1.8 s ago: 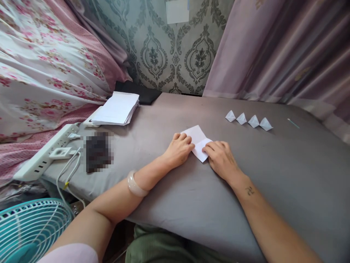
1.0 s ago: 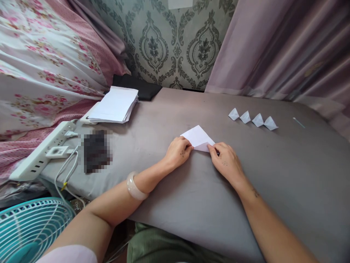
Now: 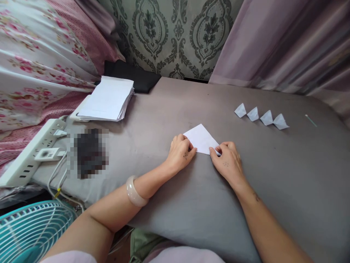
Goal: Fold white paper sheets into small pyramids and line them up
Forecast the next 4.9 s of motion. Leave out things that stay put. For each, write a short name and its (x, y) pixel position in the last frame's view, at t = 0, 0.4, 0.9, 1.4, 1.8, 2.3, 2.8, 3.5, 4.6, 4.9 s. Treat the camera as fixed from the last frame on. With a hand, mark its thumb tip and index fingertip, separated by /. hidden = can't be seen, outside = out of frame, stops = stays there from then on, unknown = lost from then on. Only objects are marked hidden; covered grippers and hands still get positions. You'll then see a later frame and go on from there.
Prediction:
left hand: (195, 149)/(192, 150) (187, 148)/(189, 144) (196, 148)/(204, 151) (196, 149)/(207, 148) (196, 150)/(206, 145) (195, 148)/(204, 145) (196, 148)/(203, 145) (192, 140)/(186, 134) (190, 157)/(198, 143) (185, 152)/(204, 150)
right hand: (211, 149)/(215, 154) (211, 149)/(216, 154) (211, 149)/(215, 154) (211, 148)/(215, 154) (211, 149)/(215, 154) (219, 153)/(223, 152) (194, 163)/(199, 150) (207, 159)/(213, 156) (215, 154)/(202, 147) (217, 154)/(203, 148)

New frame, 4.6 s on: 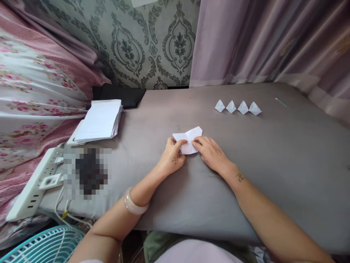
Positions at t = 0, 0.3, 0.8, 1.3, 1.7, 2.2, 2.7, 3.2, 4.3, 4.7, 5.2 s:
white paper sheet being folded: (188, 140) (191, 140) (190, 142) (194, 140) (195, 140) (195, 139) (195, 138) (193, 139) (191, 139) stops
left hand: (181, 155)/(186, 142) (176, 152)/(192, 147) (181, 160)/(192, 148) (195, 153)/(195, 153) (194, 148)/(193, 148) (194, 148)/(193, 147) (193, 147)/(192, 146) (187, 141)/(184, 143) stops
right hand: (202, 148)/(190, 144) (204, 147)/(192, 145) (206, 148)/(192, 146) (205, 152)/(193, 149) (207, 153)/(196, 154) (209, 154)/(197, 154) (209, 153)/(195, 154) (208, 152)/(196, 154) (204, 151)/(196, 155) (201, 149)/(197, 155) (193, 147)/(188, 147)

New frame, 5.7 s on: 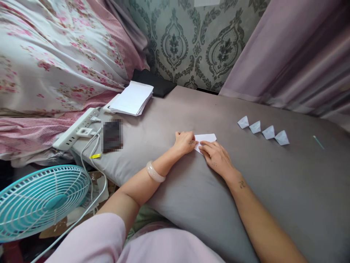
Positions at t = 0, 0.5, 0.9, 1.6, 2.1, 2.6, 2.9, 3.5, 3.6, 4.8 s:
left hand: (197, 141)/(193, 141) (204, 162)/(199, 149) (205, 164)/(197, 148) (195, 140)/(199, 138) (200, 150)/(203, 145) (204, 154)/(202, 151) (204, 154)/(202, 151) (203, 154)/(202, 151) (203, 153)/(202, 151) (193, 138)/(193, 140)
right hand: (201, 150)/(198, 149) (202, 150)/(198, 149) (201, 151)/(198, 149) (200, 151)/(196, 148) (204, 148)/(201, 146) (215, 139)/(211, 135) (209, 140)/(206, 137) (207, 142)/(204, 140) (206, 142)/(203, 139) (215, 145)/(210, 144)

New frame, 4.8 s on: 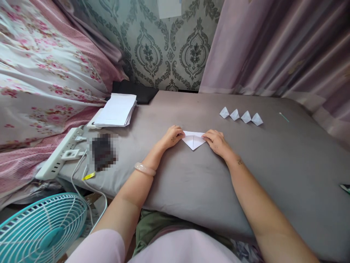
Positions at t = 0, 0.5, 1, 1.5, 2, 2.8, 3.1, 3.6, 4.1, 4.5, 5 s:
left hand: (184, 136)/(185, 137) (181, 136)/(184, 139) (181, 136)/(185, 137) (185, 136)/(185, 137) (185, 136)/(184, 138) (178, 142)/(184, 140) (186, 143)/(187, 140) (183, 140)/(182, 143) (183, 134)/(182, 132) (186, 131)/(182, 131) (189, 136)/(188, 136)
right hand: (205, 138)/(201, 138) (210, 140)/(202, 139) (203, 142)/(203, 140) (194, 137)/(199, 137) (199, 138)/(199, 137) (203, 143)/(196, 137) (197, 143)/(192, 136) (210, 145)/(205, 144) (206, 140)/(207, 133) (207, 140)/(213, 124) (210, 140)/(208, 134)

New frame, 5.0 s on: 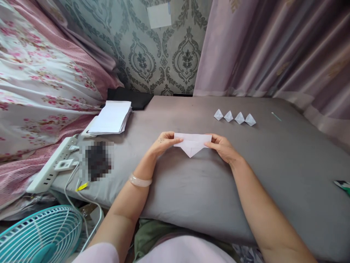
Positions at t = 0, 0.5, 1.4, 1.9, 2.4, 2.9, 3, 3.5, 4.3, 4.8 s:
left hand: (183, 140)/(183, 140) (182, 144)/(181, 145) (180, 144)/(180, 146) (181, 142)/(178, 145) (180, 142)/(176, 145) (179, 142)/(175, 147) (179, 142)/(175, 147) (178, 142)/(178, 137) (185, 145)/(195, 144) (187, 147)/(195, 144)
right hand: (204, 143)/(202, 137) (207, 144)/(203, 140) (206, 145)/(201, 147) (205, 143)/(206, 148) (205, 143)/(209, 149) (204, 143)/(208, 148) (204, 143)/(208, 148) (204, 143)/(208, 148) (207, 143)/(210, 146) (189, 152)/(191, 143)

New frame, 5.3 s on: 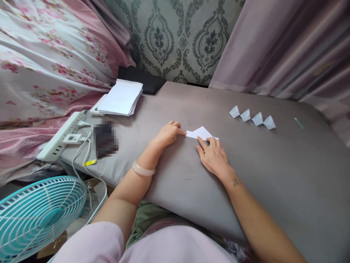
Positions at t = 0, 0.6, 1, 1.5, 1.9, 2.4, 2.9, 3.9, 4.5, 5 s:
white paper sheet being folded: (201, 134) (202, 133) (204, 135) (207, 134) (224, 132) (220, 145) (207, 131) (199, 128) (199, 131) (199, 134)
left hand: (175, 133)/(186, 134) (195, 143)/(200, 139) (197, 142)/(200, 140) (204, 139)/(202, 140) (217, 127)/(214, 131) (223, 130)/(223, 129) (205, 121)/(207, 120) (199, 118)/(201, 113) (200, 120)/(202, 114) (204, 121)/(206, 116)
right hand: (198, 147)/(198, 137) (201, 146)/(200, 139) (212, 146)/(212, 145) (230, 141)/(225, 138) (254, 126)/(230, 127) (221, 135)/(222, 130) (208, 132)/(208, 129) (201, 125)/(200, 111) (203, 123)/(200, 114) (206, 121)/(202, 119)

